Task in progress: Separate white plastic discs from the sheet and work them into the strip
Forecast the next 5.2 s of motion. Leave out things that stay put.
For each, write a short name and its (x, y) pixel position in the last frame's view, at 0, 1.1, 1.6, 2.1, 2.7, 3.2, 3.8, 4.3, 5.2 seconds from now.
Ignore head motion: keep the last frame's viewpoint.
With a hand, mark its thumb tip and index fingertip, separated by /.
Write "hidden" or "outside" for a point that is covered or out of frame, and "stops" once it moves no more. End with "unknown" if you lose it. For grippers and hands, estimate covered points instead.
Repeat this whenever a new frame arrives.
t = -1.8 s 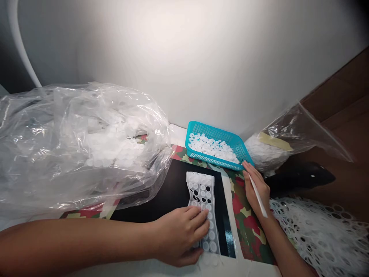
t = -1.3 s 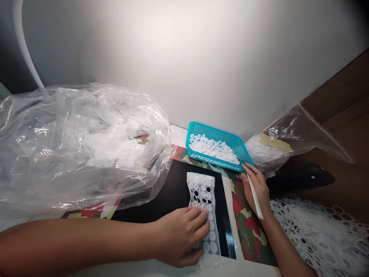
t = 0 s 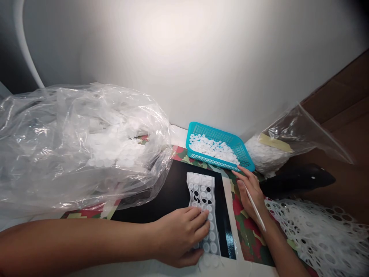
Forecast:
white-handled craft knife: (254, 207) (230, 217) (226, 221) (220, 227) (216, 221) (218, 219) (216, 225) (224, 228) (232, 231)
right hand: (240, 181)/(232, 172) (212, 198)/(212, 200) (211, 200)/(212, 203) (208, 208)/(208, 211) (210, 206)/(209, 207) (210, 204)/(211, 205) (208, 209)/(207, 213) (212, 207)/(206, 204) (214, 206)/(206, 202)

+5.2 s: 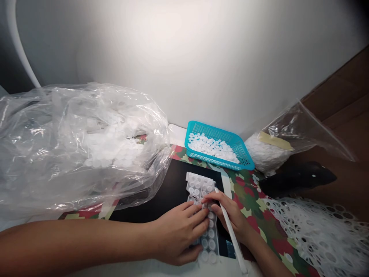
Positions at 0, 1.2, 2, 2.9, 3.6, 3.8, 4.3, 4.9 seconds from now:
white-handled craft knife: (231, 230) (231, 230) (229, 229) (233, 230) (245, 224) (242, 221) (233, 221) (240, 223)
right hand: (213, 205)/(205, 201) (213, 205)/(205, 200) (212, 205)/(205, 201) (214, 205)/(204, 200) (218, 201)/(210, 194) (215, 203)/(209, 200) (209, 208)/(201, 203) (214, 209)/(207, 205)

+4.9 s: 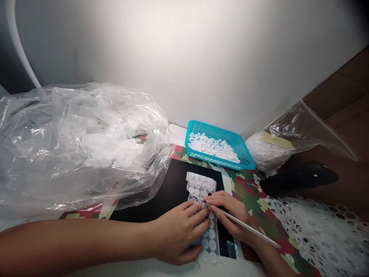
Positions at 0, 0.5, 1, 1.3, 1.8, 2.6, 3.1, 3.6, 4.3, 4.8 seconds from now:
right hand: (215, 209)/(207, 205) (213, 210)/(208, 208) (213, 209)/(207, 208) (216, 208)/(210, 207) (215, 206)/(208, 204) (218, 204)/(212, 197) (218, 210)/(212, 208) (221, 201)/(212, 195) (212, 215)/(206, 211) (212, 217)/(206, 212)

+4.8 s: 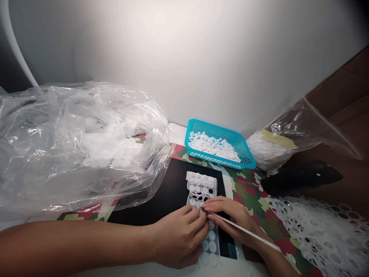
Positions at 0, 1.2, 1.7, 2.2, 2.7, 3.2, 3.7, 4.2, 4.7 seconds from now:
white-handled craft knife: (242, 229) (241, 236) (241, 237) (240, 234) stops
left hand: (203, 250)/(210, 226) (202, 250)/(205, 230) stops

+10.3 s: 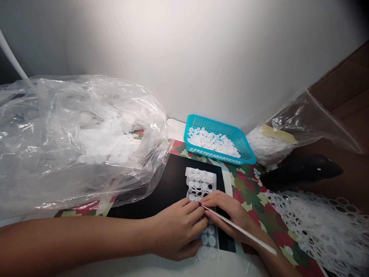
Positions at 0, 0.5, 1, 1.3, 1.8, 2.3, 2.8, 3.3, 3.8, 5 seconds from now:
white-handled craft knife: (238, 228) (237, 227) (237, 227) (238, 227) (237, 226) (240, 228) (241, 232) (241, 250) (241, 243) (235, 232)
right hand: (209, 214)/(203, 209) (208, 214)/(203, 209) (208, 214)/(203, 209) (208, 212)/(202, 209) (209, 212)/(202, 209) (211, 215)/(203, 210) (210, 212)/(201, 209) (207, 212)/(199, 209) (210, 207)/(200, 199) (206, 211)/(201, 208)

